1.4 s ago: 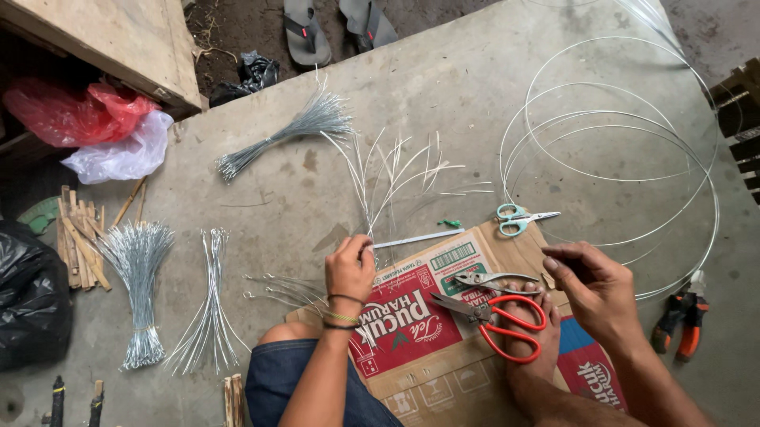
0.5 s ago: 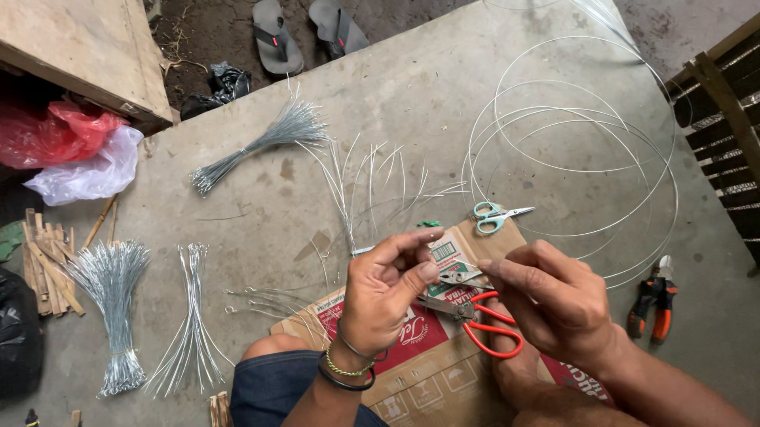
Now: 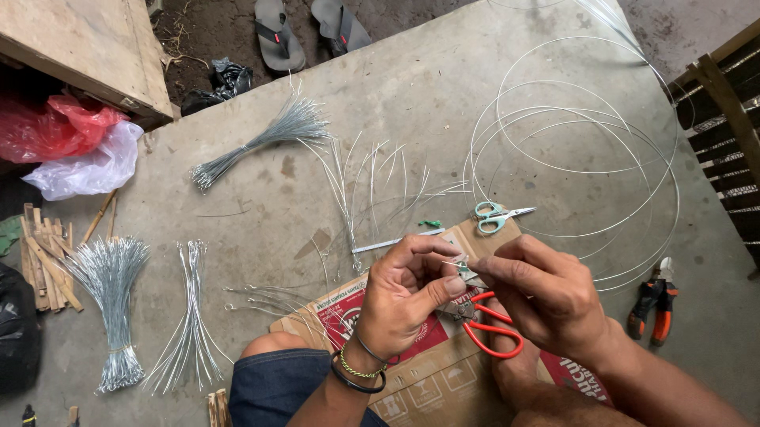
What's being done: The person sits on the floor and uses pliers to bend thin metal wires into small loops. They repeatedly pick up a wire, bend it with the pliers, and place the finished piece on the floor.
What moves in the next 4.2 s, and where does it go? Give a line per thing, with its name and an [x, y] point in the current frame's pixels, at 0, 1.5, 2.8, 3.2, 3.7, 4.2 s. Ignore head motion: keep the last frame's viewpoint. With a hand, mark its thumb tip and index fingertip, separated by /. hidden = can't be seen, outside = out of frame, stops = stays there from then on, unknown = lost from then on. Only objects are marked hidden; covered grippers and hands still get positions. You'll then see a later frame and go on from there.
short looped wire piece: [457, 264] [459, 275] [452, 284] [450, 283] [452, 272] [445, 283]
left hand: [460, 286]/[454, 256] [468, 282]/[455, 260] [464, 293]/[456, 282] [468, 291]/[458, 260] [455, 279]/[450, 284] [464, 291]/[450, 284]
right hand: [491, 282]/[480, 259] [486, 283]/[489, 282] [476, 288]/[481, 291] [474, 287]/[481, 287] [471, 287]/[476, 287] [471, 287]/[476, 291]

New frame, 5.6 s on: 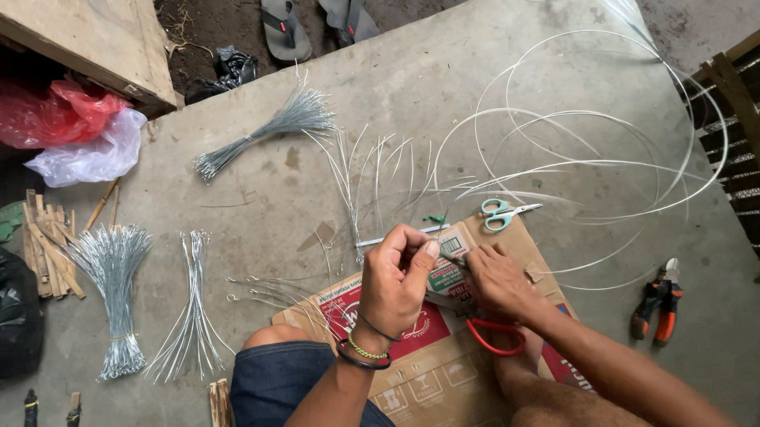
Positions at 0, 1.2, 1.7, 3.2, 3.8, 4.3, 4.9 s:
silver metal pliers: [465, 266] [475, 277] [484, 286] [483, 278] [484, 290] [486, 291] [461, 290]
long coiled wire: [588, 166] [566, 173] [563, 172] stops
short looped wire piece: [432, 244] [454, 273] [471, 292] [469, 281] [474, 296] [478, 295] [425, 266]
left hand: [434, 246]/[432, 251] [453, 277]/[469, 293] [467, 295]/[473, 306] [469, 285]/[468, 287] [463, 300]/[463, 314] [470, 299]/[471, 314] [427, 270]/[429, 278]
right hand: [465, 274]/[470, 264] [481, 278]/[475, 263] [464, 293]/[472, 257] [474, 298]/[493, 265] [467, 295]/[480, 270] [468, 302]/[483, 276] [471, 302]/[463, 286]

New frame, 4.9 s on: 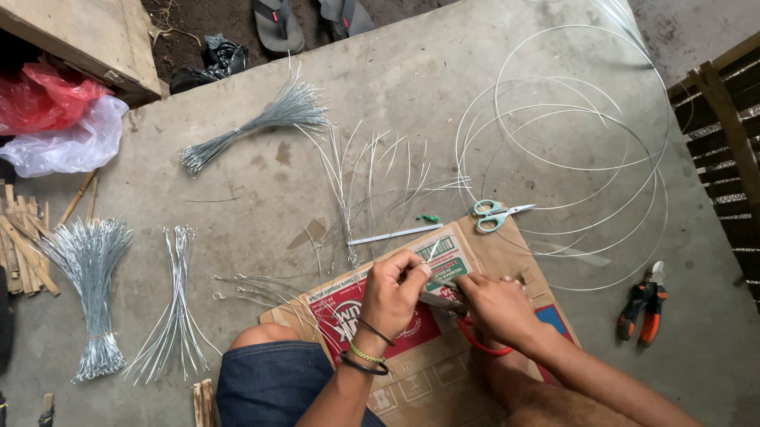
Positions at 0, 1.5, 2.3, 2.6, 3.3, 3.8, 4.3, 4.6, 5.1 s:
red-handled scissors: [465, 317] [465, 317] [465, 317] [465, 317] [465, 317] [465, 317] [475, 313] [520, 321] [500, 296]
long coiled wire: [564, 166] [584, 178] [568, 169] [564, 170] [567, 172] [572, 168] stops
short looped wire piece: [425, 263] [416, 249] [260, 251] [248, 262] [290, 246] hidden hidden hidden hidden
left hand: [427, 267]/[429, 275] [424, 254]/[432, 267] [262, 253]/[278, 262] [250, 264]/[263, 273] [298, 272]/[262, 265] [458, 279]/[461, 267] [433, 260]/[447, 253] [428, 250]/[445, 242] [439, 239]/[454, 230]
right hand: [469, 299]/[461, 283] [457, 284]/[447, 280] [466, 289]/[459, 282] [462, 300]/[461, 296] [468, 288]/[465, 280] [484, 285]/[479, 267] [503, 323]/[488, 301] [531, 350]/[531, 294] [494, 321]/[487, 288]

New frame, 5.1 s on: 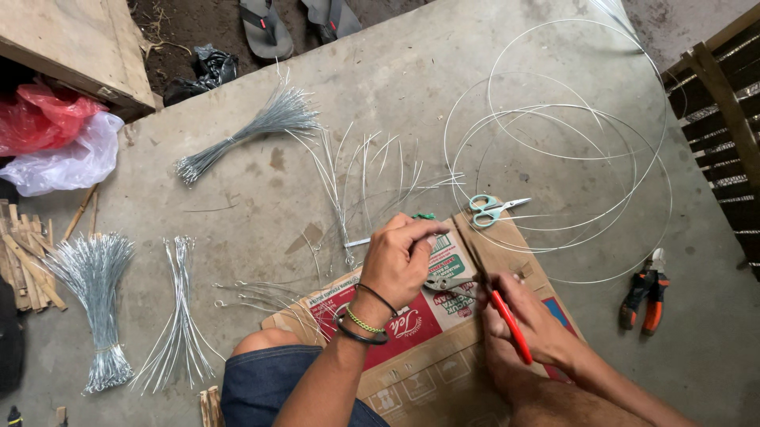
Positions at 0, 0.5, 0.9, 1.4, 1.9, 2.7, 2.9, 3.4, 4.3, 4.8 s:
red-handled scissors: [493, 291] [483, 270] [485, 271] [483, 293] [456, 307] [462, 305] stops
long coiled wire: [560, 160] [560, 160] [559, 159] [571, 161] [571, 161] [579, 155] [578, 153] [581, 152] [582, 152] [597, 141]
left hand: [427, 237]/[442, 228] [444, 252]/[458, 241] [450, 252]/[464, 242] [422, 260]/[433, 252] [319, 306]/[327, 302] [390, 307]/[398, 292] stops
right hand: [488, 316]/[481, 283] [471, 311]/[478, 263] [469, 299]/[478, 266] [467, 297]/[482, 286] [482, 302]/[483, 291] [569, 281]/[572, 275] [580, 277]/[580, 274] [593, 275]/[592, 272] [518, 250]/[522, 244] [598, 247]/[607, 243]

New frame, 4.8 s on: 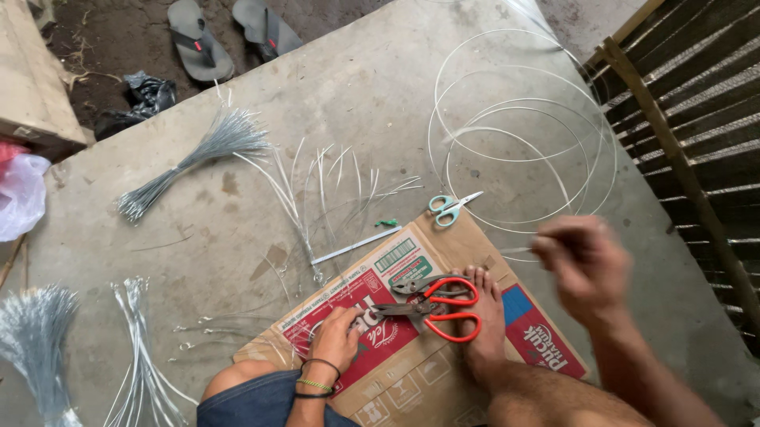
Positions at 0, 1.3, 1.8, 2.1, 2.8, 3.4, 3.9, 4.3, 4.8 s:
long coiled wire: [522, 149] [474, 175] [474, 179] [477, 175] [485, 172] [517, 179] stops
short looped wire piece: hidden [268, 283] [263, 283] [307, 334] [315, 306] [405, 293] [408, 294] [417, 293] [414, 280]
left hand: [358, 327]/[362, 312] [270, 319]/[271, 319] [300, 341]/[292, 324] [301, 337]/[311, 330] [315, 320]/[304, 284] [402, 308]/[396, 281] [413, 312]/[406, 281] [415, 303]/[406, 290] [424, 300]/[414, 284]
right hand: [542, 242]/[550, 238] [469, 308]/[462, 294] [464, 314]/[459, 300] [466, 311]/[460, 297] [470, 308]/[457, 289] [447, 303]/[433, 285] [450, 301]/[440, 285] [442, 305]/[429, 285] [435, 285]/[436, 279]

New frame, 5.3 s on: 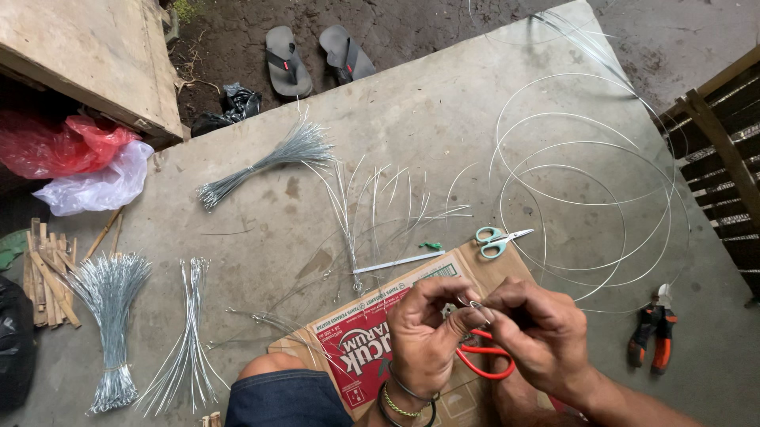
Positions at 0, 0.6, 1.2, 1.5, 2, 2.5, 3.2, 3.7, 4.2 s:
short looped wire piece: [469, 306] [479, 312] [478, 304] [471, 317] [460, 303] [466, 300] [458, 289] [440, 291] [427, 274]
left hand: [476, 309]/[462, 284] [482, 323]/[480, 311] [466, 321]/[472, 312] [476, 329]/[469, 317] [475, 310]/[468, 290] [468, 303]/[461, 315] [463, 295]/[461, 296] [437, 294]/[437, 295] [426, 276]/[430, 283]
right hand: [493, 313]/[489, 310] [497, 318]/[496, 317] [499, 309]/[505, 311] [495, 313]/[498, 317] [485, 316]/[494, 319] [481, 315]/[492, 319] [472, 309]/[480, 310] [467, 306]/[470, 286] [455, 325]/[455, 308]

